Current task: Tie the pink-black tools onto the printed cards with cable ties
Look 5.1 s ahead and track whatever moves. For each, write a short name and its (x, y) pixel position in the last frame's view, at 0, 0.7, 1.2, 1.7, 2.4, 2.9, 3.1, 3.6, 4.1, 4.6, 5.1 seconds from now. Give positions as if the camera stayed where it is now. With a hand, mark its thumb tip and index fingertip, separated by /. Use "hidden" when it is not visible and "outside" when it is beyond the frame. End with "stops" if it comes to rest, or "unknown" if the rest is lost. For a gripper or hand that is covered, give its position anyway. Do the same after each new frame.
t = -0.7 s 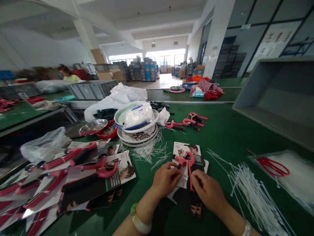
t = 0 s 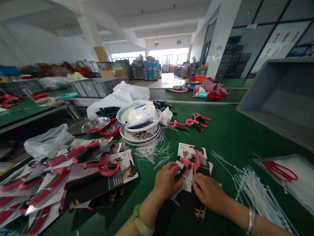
pink-black hand grip tool: (190, 167) (190, 166) (189, 166) (188, 165) (196, 176) (195, 173) stops
printed backing card: (192, 180) (191, 179) (191, 179) (191, 177) (200, 184) (199, 179) (200, 179) (200, 182) stops
red-handled scissors: (275, 169) (275, 169) (275, 169) (275, 169) (275, 169) (275, 169) (275, 169) (277, 169) (267, 180) (240, 210) (227, 198)
left hand: (180, 178)/(182, 169) (181, 181)/(185, 174) (186, 179)/(183, 174) (186, 176)/(182, 171) (190, 179)/(183, 175) (185, 177)/(179, 175) (185, 178)/(180, 175) (183, 179)/(180, 177) (196, 180)/(195, 180) (194, 177)/(193, 180) (194, 178)/(193, 181)
right hand: (194, 181)/(193, 187) (194, 183)/(193, 188) (197, 188)/(196, 192) (189, 177)/(186, 183) (191, 179)/(194, 189) (189, 190)/(187, 193) (196, 190)/(195, 195) (279, 172)/(275, 170) (260, 177)/(250, 170) (219, 199)/(214, 194) (208, 189)/(216, 198)

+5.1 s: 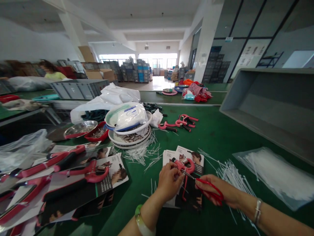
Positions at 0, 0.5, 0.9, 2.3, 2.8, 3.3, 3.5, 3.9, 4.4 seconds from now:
pink-black hand grip tool: (184, 170) (184, 171) (183, 170) (120, 150) (96, 149) (68, 147) stops
printed backing card: (188, 178) (187, 178) (186, 177) (124, 155) (99, 154) (70, 153) stops
red-handled scissors: (205, 186) (208, 194) (193, 181) hidden hidden (288, 177) stops
printed backing card: hidden hidden hidden (181, 180) (181, 180) (181, 180) (180, 180) (177, 175) (188, 180)
left hand: (183, 175)/(182, 178) (162, 163)/(159, 153) (174, 176)/(172, 174) (102, 163)/(100, 158) unknown
right hand: (194, 183)/(201, 191) (201, 197)/(202, 195) (192, 191)/(193, 183) unknown

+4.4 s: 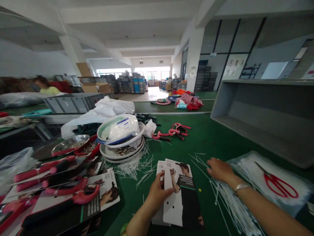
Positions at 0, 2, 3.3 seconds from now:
printed backing card: (181, 193) (172, 186) (168, 184)
white cable tie: hidden (164, 187) (183, 192)
left hand: (175, 188)/(168, 175) (162, 174)/(171, 188) (163, 176)/(161, 169)
right hand: (209, 168)/(209, 168) (172, 203)/(165, 200) (182, 191)/(178, 190)

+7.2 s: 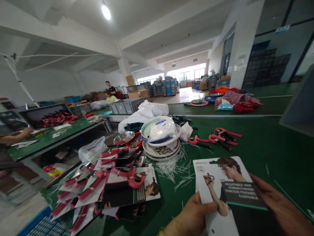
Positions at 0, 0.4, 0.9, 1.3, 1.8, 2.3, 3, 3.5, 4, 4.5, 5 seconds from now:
printed backing card: (230, 200) (220, 201) (224, 207) (218, 211) (217, 207) (221, 211) (231, 222) (231, 216) (223, 205) (226, 206) (229, 206)
pink-black hand grip tool: (199, 141) (199, 141) (199, 141) (199, 141) (196, 140) (216, 159) stops
white cable tie: hidden (221, 197) (224, 209) (219, 209) (220, 214) (222, 214) (239, 228) (244, 225) (236, 210) (243, 216) (240, 206)
white cable tie: hidden hidden hidden hidden hidden outside outside outside (268, 235) outside (234, 230)
left hand: (215, 204)/(219, 203) (213, 199)/(212, 195) (216, 202)/(214, 199) (209, 196)/(200, 176) (207, 201)/(195, 177) (208, 197)/(199, 182) (217, 219)/(209, 193) (221, 218)/(214, 209) (216, 208)/(209, 200) outside/(235, 228) (227, 225)/(225, 233)
right hand: (258, 180)/(248, 170) (228, 200)/(220, 196) (231, 215)/(222, 210) (228, 156)/(227, 153) (199, 147)/(199, 143) (284, 210)/(299, 222) (289, 229)/(292, 234) outside outside/(277, 235) (243, 228)/outside outside/(233, 234)

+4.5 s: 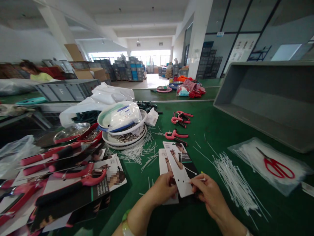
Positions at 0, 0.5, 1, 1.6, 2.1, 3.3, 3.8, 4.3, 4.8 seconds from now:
printed backing card: (181, 168) (182, 168) (182, 165) (183, 159) (182, 159) (179, 166) (172, 167) (175, 165) (176, 165)
white cable tie: (190, 170) (189, 165) (190, 163) (194, 161) (194, 164) (188, 165) (180, 168) (180, 166) (177, 168)
white cable tie: (196, 180) (184, 182) (177, 175) (181, 175) (185, 177) (183, 178) (169, 179) (168, 176) (161, 172)
left hand: (180, 188)/(185, 180) (180, 181)/(179, 187) (176, 178)/(176, 178) (177, 172)/(183, 171) (181, 169)/(181, 173) (181, 167)/(178, 171) (174, 178)/(173, 178) (170, 174)/(170, 174) (168, 176)/(163, 159)
right hand: (189, 178)/(193, 182) (191, 196)/(184, 185) (190, 181)/(185, 172) (191, 176)/(188, 168) (191, 179)/(189, 171) (191, 182)/(187, 175) (185, 185)/(175, 179) (181, 182)/(174, 175) (184, 142)/(184, 140)

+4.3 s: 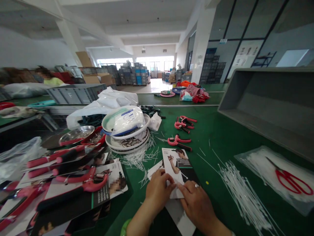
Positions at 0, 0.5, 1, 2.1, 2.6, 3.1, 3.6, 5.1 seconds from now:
pink-black hand grip tool: (179, 142) (179, 142) (186, 134) (177, 170) (179, 169) (179, 171) (179, 170) (182, 171)
white cable tie: (183, 174) (180, 176) (182, 177) hidden hidden (179, 164) (180, 164) (181, 160)
white cable tie: (171, 185) (164, 180) (164, 178) hidden hidden hidden hidden hidden
left hand: (173, 183)/(173, 183) (170, 185)/(165, 165) (171, 185)/(170, 168) (169, 175)/(170, 170) (181, 159)/(180, 157) (178, 163)/(181, 162) (179, 165)/(182, 165) (184, 167)/(186, 169)
right hand: (185, 192)/(177, 184) (188, 149)/(188, 147) (190, 134)/(188, 131) (189, 179)/(184, 170) (181, 174)/(182, 177) (180, 164)/(181, 170) (180, 165)/(181, 170) (182, 165)/(178, 164)

